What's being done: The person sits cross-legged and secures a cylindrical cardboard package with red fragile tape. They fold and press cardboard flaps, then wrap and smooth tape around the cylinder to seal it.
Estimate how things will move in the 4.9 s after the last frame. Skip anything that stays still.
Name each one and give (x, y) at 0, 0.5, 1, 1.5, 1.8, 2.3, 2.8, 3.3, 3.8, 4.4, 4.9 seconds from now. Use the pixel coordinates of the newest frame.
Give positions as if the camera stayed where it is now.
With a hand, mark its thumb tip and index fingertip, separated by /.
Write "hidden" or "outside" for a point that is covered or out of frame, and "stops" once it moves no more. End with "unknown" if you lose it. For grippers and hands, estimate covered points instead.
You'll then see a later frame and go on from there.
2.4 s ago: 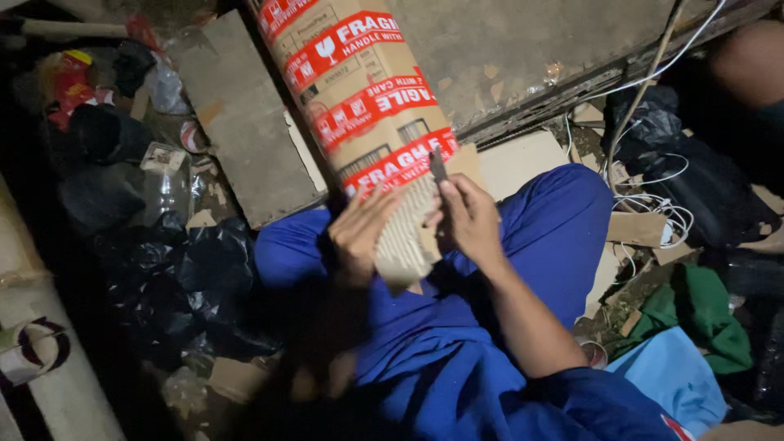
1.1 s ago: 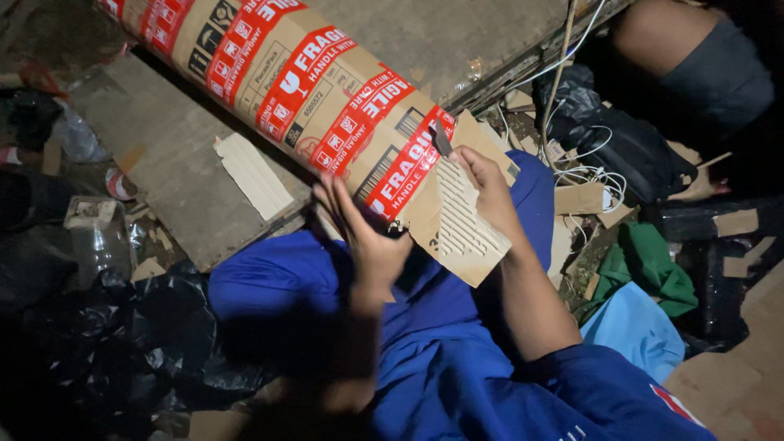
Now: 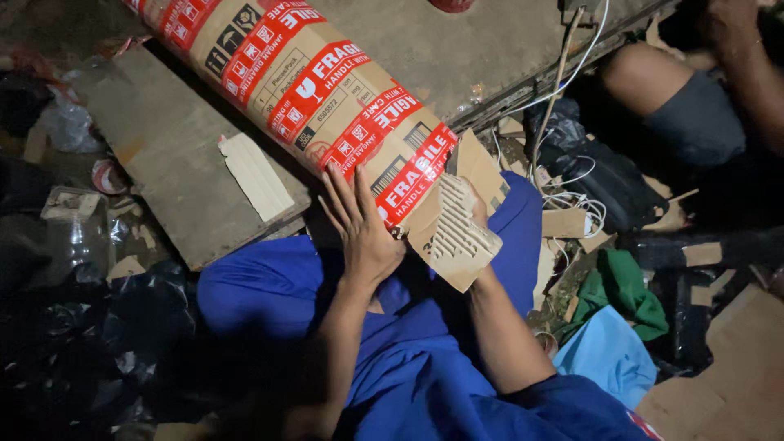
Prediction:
cylindrical cardboard package with red fragile tape: (300, 88) (305, 94) (310, 98) (313, 89) (310, 76) (317, 81) (309, 85) (303, 92) (314, 79) (309, 72) (296, 89)
small knife blade: (450, 163) (446, 165) (442, 169) (431, 165) (424, 165) (426, 179) (408, 184) (402, 200) (472, 186) (577, 164) (524, 156)
torn corrugated cardboard scrap: (453, 233) (457, 233) (454, 240) (447, 230) (449, 217) (464, 221) (454, 218) (459, 218) (420, 265) hidden hidden
flat cardboard piece with dark edge marks: (483, 172) (483, 172) (483, 173) (476, 169) (479, 159) (485, 163) (480, 165) (479, 162) (465, 174) (454, 181) (423, 215)
left hand: (412, 216)/(354, 167) (413, 217)/(354, 168) (420, 219)/(355, 166) (431, 219)/(360, 164) (432, 217)/(357, 158) (418, 231)/(362, 151) (357, 171)/(349, 134) (353, 161)/(350, 123) (339, 167)/(352, 143) (413, 206)/(399, 216) (405, 280)/(395, 283)
right hand: (435, 201)/(434, 186) (435, 196)/(432, 181) (440, 198)/(435, 183) (437, 195)/(429, 187) (432, 195)/(424, 190) (432, 200)/(424, 199) (428, 211)/(421, 215) (429, 214)/(424, 223) (406, 280)/(408, 292) (563, 176)/(553, 180) (483, 183)/(504, 170)

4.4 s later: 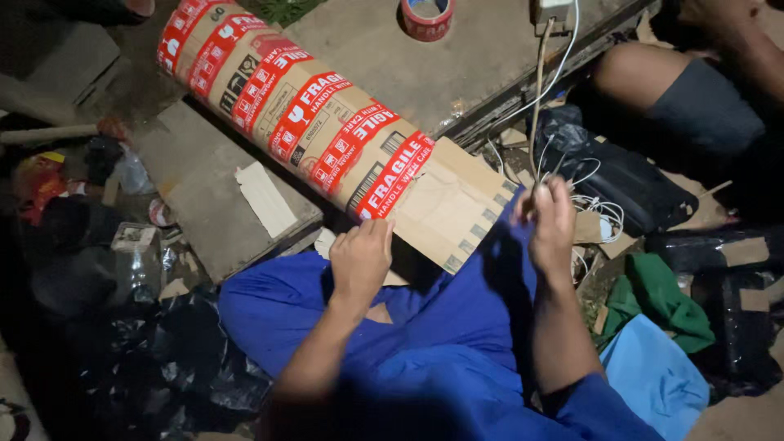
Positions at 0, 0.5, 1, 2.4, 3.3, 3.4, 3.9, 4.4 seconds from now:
cylindrical cardboard package with red fragile tape: (294, 113) (290, 127) (284, 127) (291, 134) (290, 125) (291, 126) (278, 136) (283, 140)
small knife blade: (546, 175) (498, 172) (477, 180) (452, 267) (466, 201) (468, 195) (474, 165) (433, 183)
flat cardboard piece with dark edge marks: (451, 203) (425, 236) (426, 259) (412, 281) (546, 247) (575, 239) (568, 258) (568, 258)
left hand: (392, 221)/(380, 231) (398, 295)/(390, 299) (414, 215)/(411, 189) (406, 198)/(407, 184) (380, 214)/(367, 174) (383, 237)/(368, 190) (321, 239)/(307, 223) (314, 239)/(323, 223)
right hand: (532, 187)/(528, 192) (460, 199)/(481, 186) (480, 196)/(464, 209) (443, 255)/(452, 240) (590, 262)/(620, 266) (615, 246)/(650, 252) (448, 203)/(465, 194) (415, 200)/(422, 200)

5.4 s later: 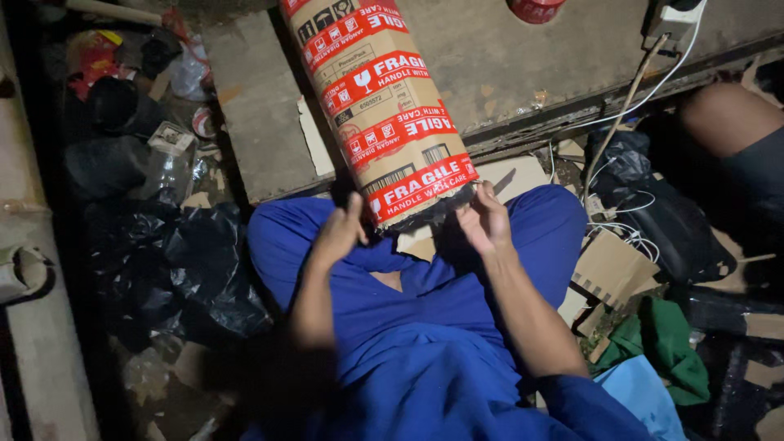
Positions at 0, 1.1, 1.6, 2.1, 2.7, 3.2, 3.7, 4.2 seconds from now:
cylindrical cardboard package with red fragile tape: (368, 83) (363, 90) (363, 90) (364, 96) (363, 98) (364, 95) (366, 95) (366, 102)
small knife blade: (502, 183) (503, 185) (503, 167) (467, 141) stops
left hand: (354, 197)/(365, 224) (295, 254)/(284, 244) (377, 243)/(384, 249) (371, 243)/(376, 242) (370, 244)/(380, 250) (370, 242)/(377, 248) (375, 243)/(372, 255) (430, 318)/(420, 316)
right hand: (481, 187)/(488, 195) (489, 206)/(504, 198) (473, 183)/(483, 183) (432, 168)/(454, 158) (433, 163)/(449, 153) (438, 163)/(455, 151) (434, 165)/(460, 150) (432, 166)/(453, 155)

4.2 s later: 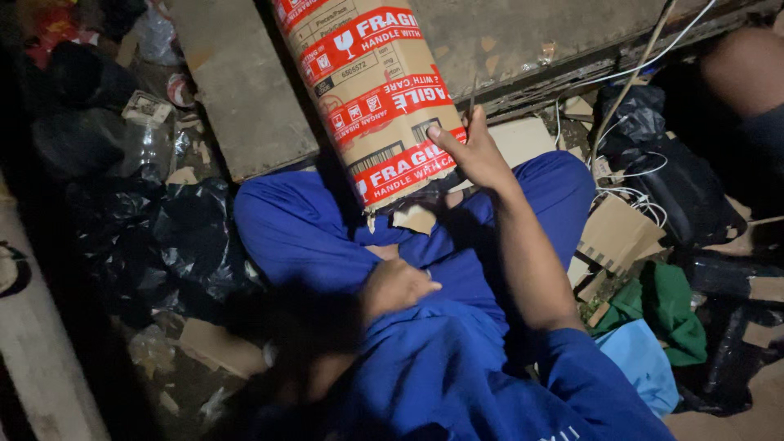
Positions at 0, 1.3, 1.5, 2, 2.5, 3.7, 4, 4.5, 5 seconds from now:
cylindrical cardboard package with red fragile tape: (355, 51) (359, 48) (351, 32) (357, 1) (365, 43) (330, 23) (340, 28) (374, 94) (374, 94)
small knife blade: (473, 96) (473, 94) (469, 88) (514, 55) (514, 100) (433, 67) (450, 12) (474, 28) (488, 47)
left hand: (432, 287)/(421, 284) (324, 162)/(342, 167) (351, 151)/(358, 139) (351, 133)/(377, 117) (384, 168)/(382, 144) (318, 109)/(322, 107) (334, 106)/(307, 91) (368, 198)/(370, 197) (407, 194)/(402, 191)
right hand: (433, 127)/(456, 113) (423, 140)/(458, 104) (417, 141)/(452, 104) (454, 93)/(483, 63) (461, 149)/(480, 106) (393, 104)/(427, 76) (416, 69)/(457, 30) (476, 45)/(510, 13) (460, 185)/(461, 186)

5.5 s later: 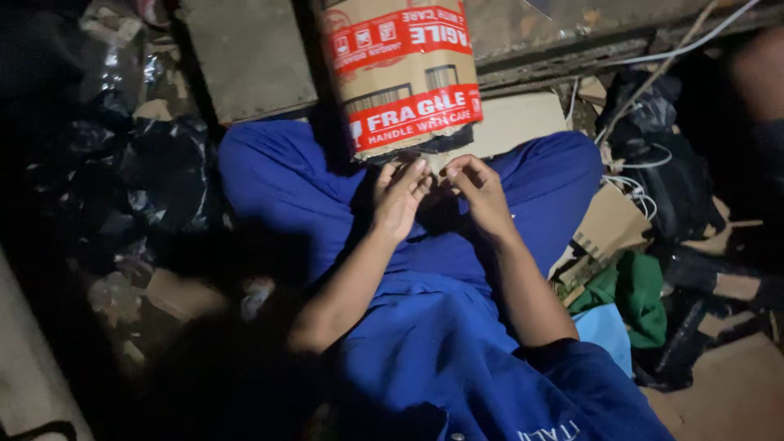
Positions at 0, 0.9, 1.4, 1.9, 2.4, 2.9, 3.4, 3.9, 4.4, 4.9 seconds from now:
cylindrical cardboard package with red fragile tape: (398, 43) (398, 43) (398, 43) (398, 43) (398, 43) (398, 43) (398, 43) (398, 43) (398, 43) outside
strip of clear tape: (436, 175) (420, 166) (424, 168) (432, 171) (423, 168) (419, 179) (427, 200) (422, 197) (417, 169) (444, 118)
left hand: (419, 167)/(411, 161) (423, 182)/(420, 168) (417, 180)/(424, 174) (415, 180)/(422, 170) (423, 212)/(428, 199) (423, 195)/(426, 181) (410, 217)/(420, 219) (418, 221)/(423, 228) (386, 205)/(375, 201) (432, 102)/(412, 44)
right hand: (451, 171)/(448, 173) (429, 169)/(432, 167) (435, 178)/(440, 170) (449, 170)/(439, 168) (436, 167)/(432, 173) (414, 193)/(412, 200) (436, 233)/(440, 245) (440, 192)/(424, 199) (431, 176)/(426, 187) (458, 146)/(455, 156)

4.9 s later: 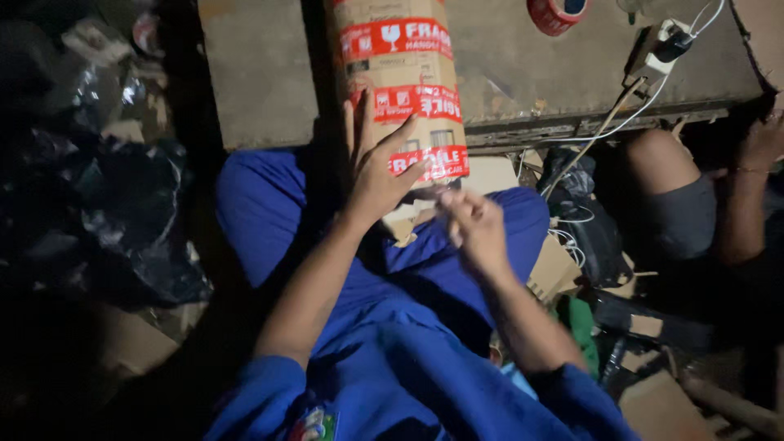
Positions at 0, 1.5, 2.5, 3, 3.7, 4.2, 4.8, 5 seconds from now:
cylindrical cardboard package with red fragile tape: (397, 55) (402, 56) (409, 65) (403, 65) (408, 64) (405, 49) (406, 25) (407, 32)
strip of clear tape: (434, 178) (426, 150) (424, 157) (425, 157) hidden hidden hidden hidden
left hand: (426, 163)/(414, 114) (425, 172)/(388, 120) (417, 135)/(415, 120) (416, 137)/(393, 79) (417, 141)/(405, 86) (408, 169)/(377, 104) (412, 125)/(365, 68) (390, 113)/(338, 78)
right hand: (445, 203)/(441, 212) (424, 129)/(426, 90) (416, 150)/(450, 82) (409, 135)/(451, 58) (421, 122)/(453, 66) (412, 137)/(454, 62) (427, 95)/(457, 32) (437, 79)/(462, 40)

